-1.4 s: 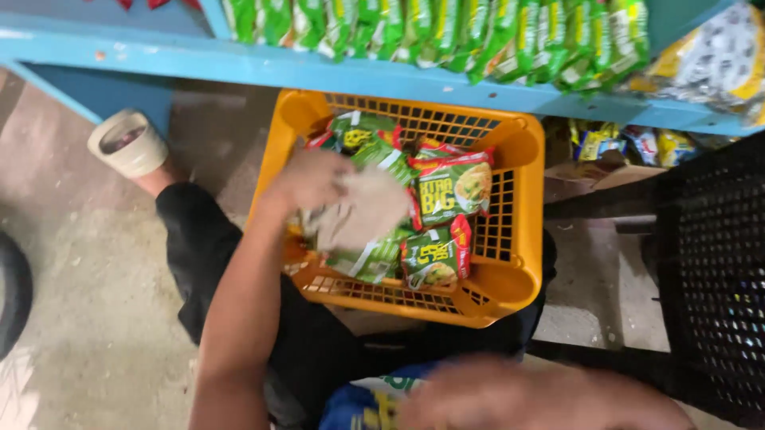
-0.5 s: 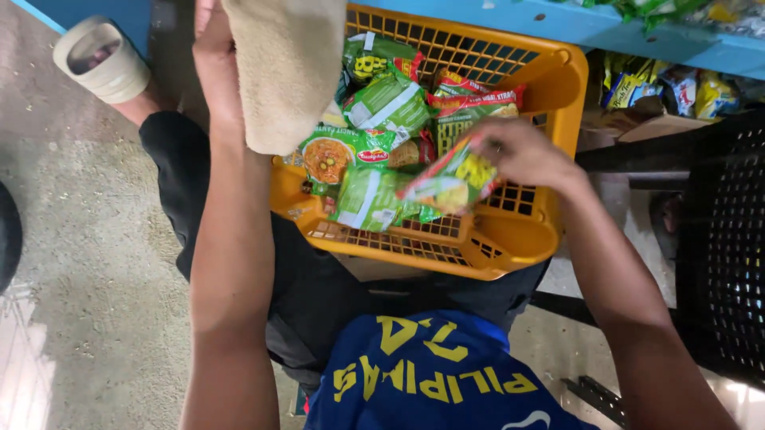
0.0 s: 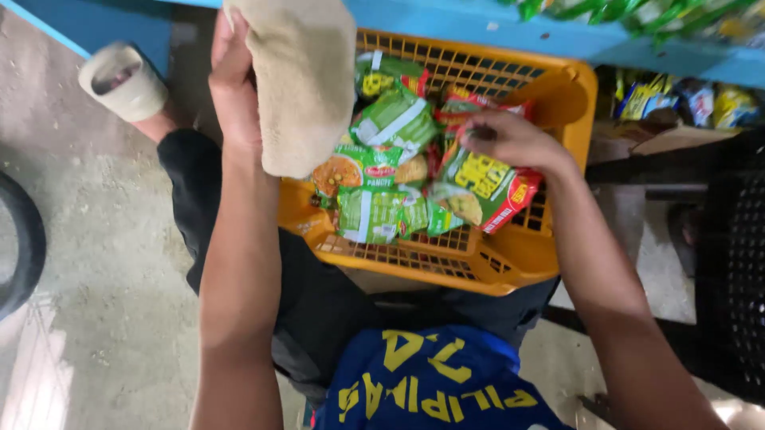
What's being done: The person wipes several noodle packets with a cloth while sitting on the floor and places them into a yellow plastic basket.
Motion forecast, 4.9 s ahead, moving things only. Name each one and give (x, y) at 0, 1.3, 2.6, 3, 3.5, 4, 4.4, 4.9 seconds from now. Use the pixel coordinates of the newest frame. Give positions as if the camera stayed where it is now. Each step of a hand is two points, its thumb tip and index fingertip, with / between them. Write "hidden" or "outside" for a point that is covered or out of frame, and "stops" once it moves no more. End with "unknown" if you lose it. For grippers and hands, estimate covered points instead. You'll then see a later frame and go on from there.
beige cloth: (299, 81) (372, 46) (463, 57) (485, 87) (443, 60) (439, 40) (441, 37) (448, 44)
green Lucky Me Pancit Canton noodle packet: (394, 122) (432, 115) (420, 97) (373, 67) (414, 92) (407, 88) (406, 87) (416, 93)
dark green and red Xtra Big noodle packet: (484, 189) (477, 207) stops
left hand: (243, 18)/outside (419, 101)/(379, 25) (464, 114)/(464, 55) (478, 151)/(492, 95) (458, 96)/(440, 34) (449, 87)/(435, 30) (454, 87)/(439, 29) (463, 95)/(453, 31)
right hand: (470, 139)/(468, 129) (475, 93)/(456, 66) (475, 69)/(428, 81) (479, 69)/(428, 80) (474, 65)/(446, 84) (458, 61)/(427, 77) (458, 62)/(425, 76) (483, 62)/(448, 58)

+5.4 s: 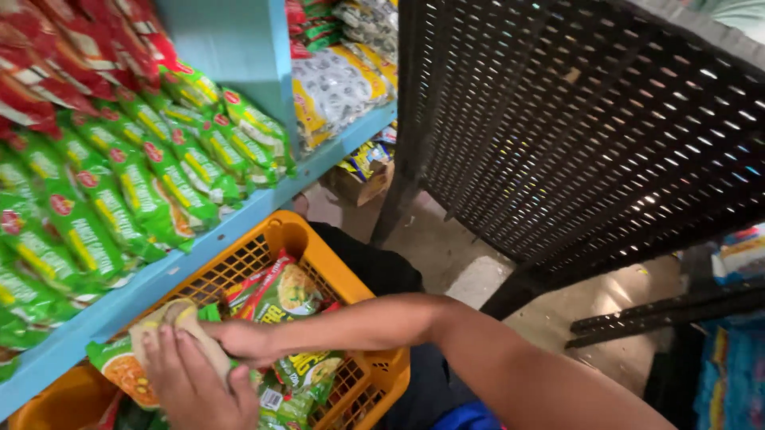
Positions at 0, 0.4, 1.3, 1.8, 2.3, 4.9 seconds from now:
beige cloth: (179, 334) (181, 332) (163, 325) (201, 346) outside (186, 347)
green Lucky Me Pancit Canton noodle packet: (137, 362) (134, 356) (181, 338) (176, 367) (221, 387) (155, 356)
left hand: (240, 363)/(183, 331) (240, 357)/(180, 329) (211, 353)/(163, 325) (236, 378)/(211, 340) (105, 397)/(139, 395) (226, 378)/(167, 341)
right hand: (186, 305)/(164, 333) (188, 308)/(165, 327) (195, 297)/(185, 316) (203, 324)/(209, 337) (229, 333)/(235, 326) (185, 343)/(169, 369)

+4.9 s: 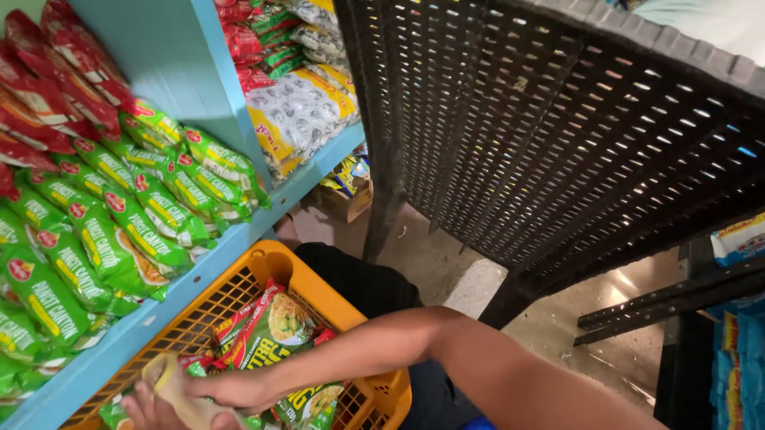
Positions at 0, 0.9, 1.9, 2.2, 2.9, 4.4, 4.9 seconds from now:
beige cloth: (179, 392) (175, 415) (159, 417) outside (182, 412) (122, 427) outside
green Lucky Me Pancit Canton noodle packet: (149, 404) (177, 415) (164, 425) outside (217, 429) outside outside
left hand: (222, 418)/(159, 387) outside/(173, 421) outside/(137, 423) outside/(138, 421) outside outside/(98, 426) outside
right hand: (179, 387)/(165, 415) (202, 380)/(187, 429) (196, 383)/(165, 417) (172, 405)/(141, 425) (202, 406)/outside (225, 379)/(207, 418) (208, 409)/(172, 416)

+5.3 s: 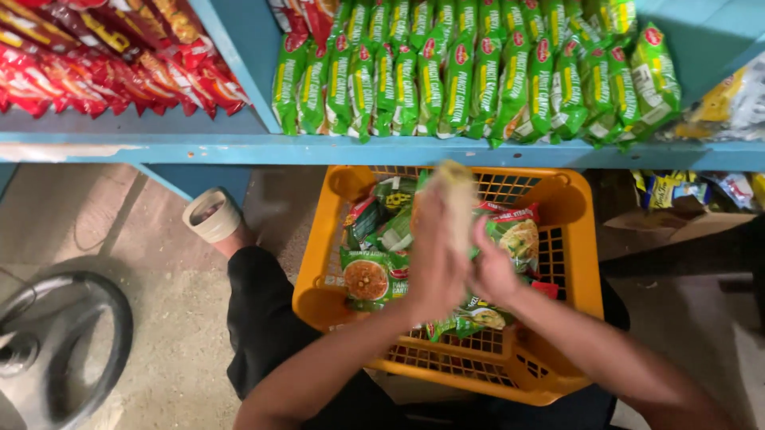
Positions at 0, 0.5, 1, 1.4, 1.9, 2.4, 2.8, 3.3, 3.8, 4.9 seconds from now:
beige cloth: (454, 209) (398, 190) (463, 209) (444, 219) (407, 223) (465, 217) (469, 220) stops
green Lucky Me Pancit Canton noodle packet: (440, 233) (427, 246) (424, 212) (459, 241) (439, 249) (418, 221) stops
left hand: (448, 258)/(444, 188) (388, 190)/(389, 167) (471, 264)/(463, 205) (453, 228)/(438, 189) (404, 192)/(406, 197) (482, 268)/(475, 220) (487, 265)/(478, 224) stops
right hand: (488, 213)/(442, 220) (456, 250)/(462, 295) (477, 199)/(461, 204) (489, 204)/(464, 220) (462, 210)/(457, 205) (481, 210)/(469, 206) (483, 204)/(470, 199) (486, 200)/(472, 193) (486, 198)/(471, 191) (481, 200)/(462, 192)

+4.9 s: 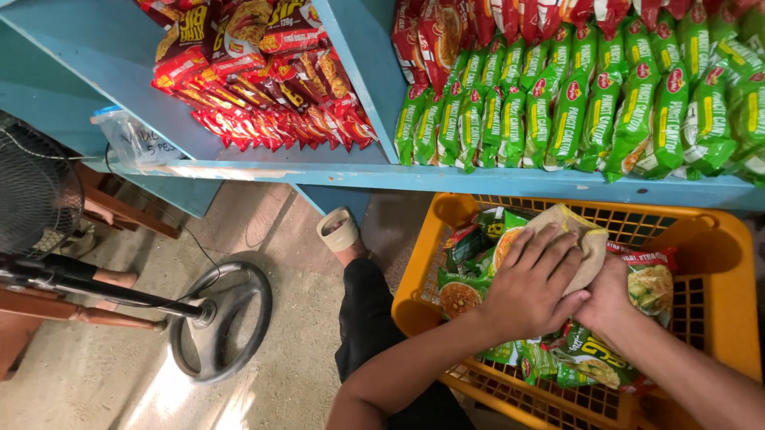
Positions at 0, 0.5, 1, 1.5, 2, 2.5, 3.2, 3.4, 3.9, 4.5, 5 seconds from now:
beige cloth: (571, 241) (573, 241) (567, 242) (554, 237) (499, 221) (511, 217) (536, 207) (510, 211) (526, 224) (488, 203) (498, 193)
green Lucky Me Pancit Canton noodle packet: (518, 242) (520, 242) (513, 243) (530, 253) (539, 256) (529, 285) (596, 231) (570, 240) (593, 223) (541, 209) (552, 217)
left hand: (591, 290)/(582, 247) (593, 290)/(584, 248) (581, 291)/(576, 245) (572, 271)/(566, 227) (489, 205)/(491, 206) (505, 219)/(497, 205) (540, 247)/(529, 208) (516, 215)/(511, 205) (547, 232)/(524, 219) (501, 208)/(488, 202) (511, 206)/(493, 198)
right hand: (591, 225)/(569, 216) (588, 226)/(566, 217) (578, 235)/(556, 226) (585, 235)/(562, 226) (569, 230)/(525, 223) (556, 279)/(526, 236) (610, 203)/(577, 194) (578, 223)/(551, 213) (624, 201)/(601, 189) (591, 195)/(587, 179) (597, 193)/(585, 189)

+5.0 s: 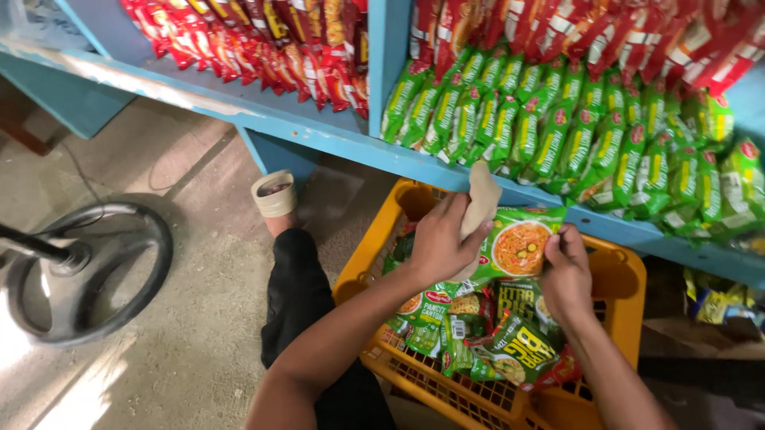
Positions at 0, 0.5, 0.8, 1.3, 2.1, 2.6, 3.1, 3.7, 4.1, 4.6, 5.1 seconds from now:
beige cloth: (478, 209) (512, 228) (538, 267) (490, 253) (498, 234) (466, 243) (475, 222) (461, 221) (517, 256) (500, 240) (476, 207)
green Lucky Me Pancit Canton noodle packet: (514, 245) (520, 264) (482, 253) (494, 293) (504, 279) (505, 282) (520, 258) (505, 262) (522, 260) (526, 271) (506, 260)
left hand: (487, 226)/(471, 213) (509, 250)/(508, 214) (532, 312)/(530, 255) (498, 241)/(486, 255) (502, 264)/(490, 232) (456, 209)/(467, 235) (488, 230)/(467, 222) (482, 227)/(471, 227) (520, 280)/(510, 241) (507, 261)/(487, 239) (485, 219)/(465, 206)
right hand: (552, 234)/(543, 228) (570, 230)/(536, 232) (524, 242)/(527, 247) (516, 263)/(508, 289) (541, 246)/(514, 247) (541, 259)/(519, 266) (565, 229)/(552, 241) (529, 255)/(517, 249) (532, 267)/(526, 270) (562, 247)/(543, 275) (518, 255)/(500, 244)

